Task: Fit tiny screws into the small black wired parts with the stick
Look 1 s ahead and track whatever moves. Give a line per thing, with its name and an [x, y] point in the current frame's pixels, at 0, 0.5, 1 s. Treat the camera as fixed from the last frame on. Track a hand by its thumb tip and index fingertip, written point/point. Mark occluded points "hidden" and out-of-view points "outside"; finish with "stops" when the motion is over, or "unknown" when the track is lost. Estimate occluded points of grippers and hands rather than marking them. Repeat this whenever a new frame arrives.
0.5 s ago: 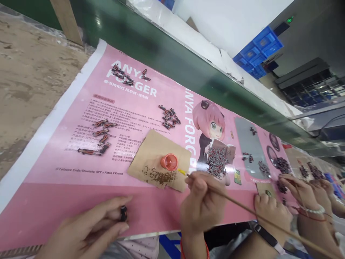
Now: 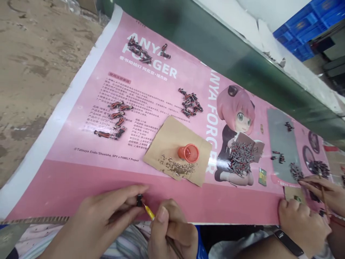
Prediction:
right hand: [161, 208]/[158, 243] [161, 207]/[155, 236] [157, 209]/[155, 244]

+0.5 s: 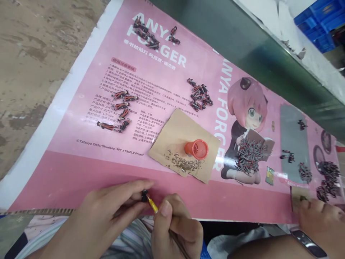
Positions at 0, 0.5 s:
right hand: [167, 203]/[161, 233] [163, 205]/[161, 240]

